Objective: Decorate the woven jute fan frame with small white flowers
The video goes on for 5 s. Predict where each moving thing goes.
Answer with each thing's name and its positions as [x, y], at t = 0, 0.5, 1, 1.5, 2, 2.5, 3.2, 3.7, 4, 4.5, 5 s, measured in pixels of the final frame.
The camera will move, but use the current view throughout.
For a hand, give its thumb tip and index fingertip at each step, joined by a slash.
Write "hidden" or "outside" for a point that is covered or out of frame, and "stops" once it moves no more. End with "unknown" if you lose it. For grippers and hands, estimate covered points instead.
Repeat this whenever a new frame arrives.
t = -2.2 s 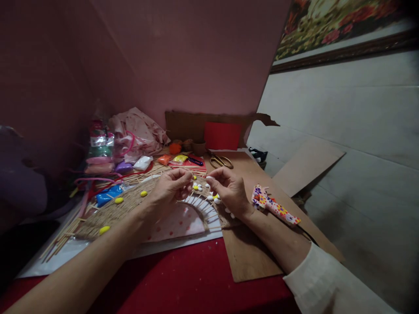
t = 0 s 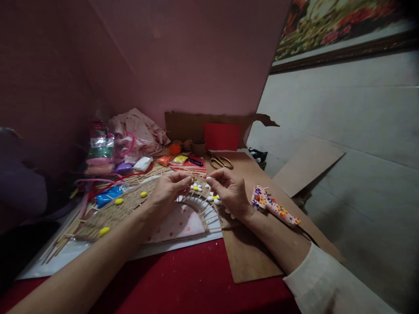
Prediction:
small white clay petal: [191, 178] [190, 178] [193, 184] [194, 187] stops
left hand: [196, 179]/[194, 179] [195, 180]/[191, 177] [192, 189]/[196, 187] [192, 190]/[197, 191] [192, 189]/[194, 191] [190, 188]/[194, 190] [185, 193]/[187, 198] [189, 193]/[192, 195] [186, 188]/[188, 193] [188, 195]/[191, 197] [192, 197]/[195, 196]

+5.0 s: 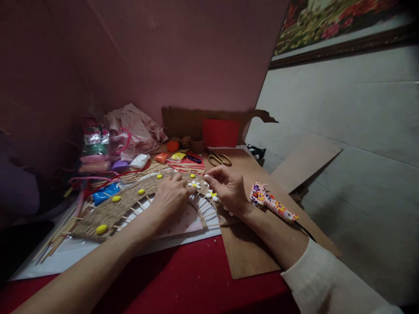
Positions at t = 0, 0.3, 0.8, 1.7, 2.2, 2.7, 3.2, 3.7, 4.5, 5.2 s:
small white clay petal: [206, 177] [206, 177] [206, 177] [207, 177] [206, 177] [206, 177] [205, 178] [205, 178] [205, 179] [212, 170]
left hand: [190, 195]/[193, 194] [182, 190]/[188, 192] [185, 191]/[191, 193] [183, 190]/[190, 191] [184, 189]/[190, 193] [182, 193]/[194, 193] [186, 191]/[195, 191] [186, 192]/[196, 192] [189, 191]/[194, 192] [169, 171]/[175, 162]
right hand: [206, 177]/[207, 179] [206, 178]/[207, 178] [206, 178]/[207, 178] [206, 178]/[207, 178] [206, 177]/[207, 178] [205, 178]/[207, 179] [205, 179]/[206, 180] [205, 179]/[206, 179] [204, 180]/[206, 181] [213, 170]/[210, 169]

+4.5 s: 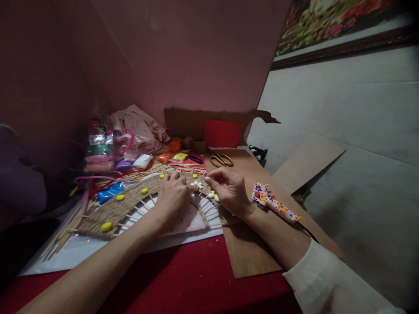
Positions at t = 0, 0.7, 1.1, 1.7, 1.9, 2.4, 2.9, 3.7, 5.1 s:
small white clay petal: [207, 179] [214, 170] [220, 166] [198, 184] [197, 186] [195, 189] [194, 192] [198, 185] [205, 177]
left hand: [191, 191]/[196, 192] [172, 171]/[178, 162] [167, 167]/[171, 159] [195, 182]/[199, 190] [201, 187]/[203, 194] [199, 188]/[199, 190] [198, 192]/[191, 192] [196, 183]/[194, 190] [189, 175]/[191, 186]
right hand: [206, 180]/[208, 180] [215, 170]/[212, 169] [219, 168]/[219, 167] [200, 189]/[200, 185] [198, 194]/[195, 188] [198, 193]/[196, 193] [198, 194]/[198, 195] [198, 187]/[200, 185] [204, 177]/[205, 178]

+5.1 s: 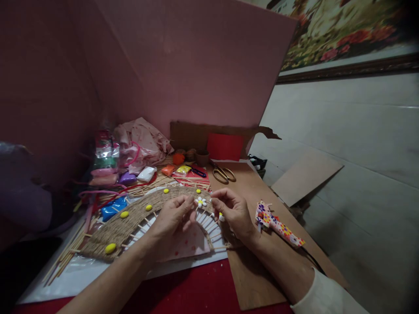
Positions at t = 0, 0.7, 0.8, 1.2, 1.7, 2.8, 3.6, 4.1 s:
small white clay petal: [212, 198] [211, 198] [213, 197] [213, 197] [205, 210] [204, 209] [205, 209] [203, 206]
left hand: [197, 196]/[198, 207] [203, 209]/[201, 202] [202, 205]/[196, 206] [200, 201]/[196, 207] [207, 210]/[207, 216] [206, 207]/[200, 216] [204, 208]/[199, 218] [204, 207]/[199, 212]
right hand: [212, 199]/[212, 199] [211, 200]/[211, 198] [214, 198]/[212, 204] [214, 196]/[211, 203] [205, 212]/[205, 210] [205, 213]/[205, 212] [206, 210]/[205, 207] [207, 215]/[199, 204]

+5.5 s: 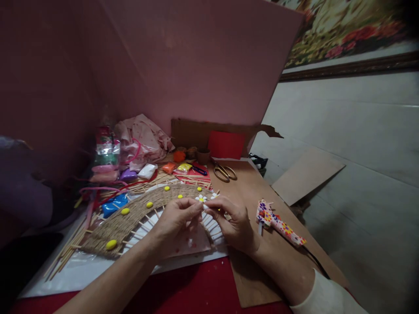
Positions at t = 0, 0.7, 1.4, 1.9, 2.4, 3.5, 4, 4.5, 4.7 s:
small white clay petal: [205, 207] [205, 186] [201, 185] stops
right hand: [208, 210]/[205, 206] [205, 187]/[205, 186] [201, 187]/[200, 185] [201, 189]/[197, 187] [208, 187]/[201, 188] [211, 192]/[203, 191] [204, 187]/[198, 183] [200, 190]/[199, 187] [202, 188]/[197, 184]

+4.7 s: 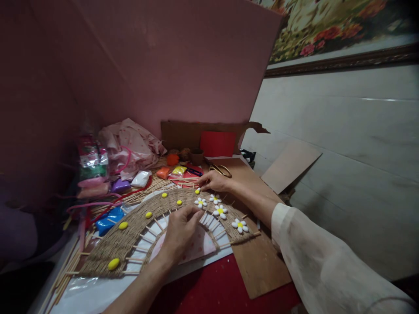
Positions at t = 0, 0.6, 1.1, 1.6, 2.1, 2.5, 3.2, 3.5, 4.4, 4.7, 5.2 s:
small white clay petal: hidden hidden hidden hidden hidden [194, 202] [200, 205] [202, 205] [205, 209] [207, 201] [203, 191]
left hand: [202, 211]/[204, 216] [202, 212]/[205, 216] [202, 212]/[204, 216] [202, 211]/[205, 215] [203, 211]/[205, 215] [197, 203]/[195, 198] [201, 202]/[202, 200] [205, 204]/[200, 196] [206, 206]/[203, 214] [198, 204]/[198, 208] [195, 207]/[197, 209]
right hand: [199, 191]/[194, 187] [207, 192]/[196, 195] [212, 191]/[203, 194] [213, 190]/[199, 191] [213, 191]/[200, 193] [210, 188]/[196, 186] [208, 211]/[201, 207] [208, 211]/[200, 206] [206, 211]/[205, 209] [209, 200]/[208, 201] [205, 189]/[203, 189]

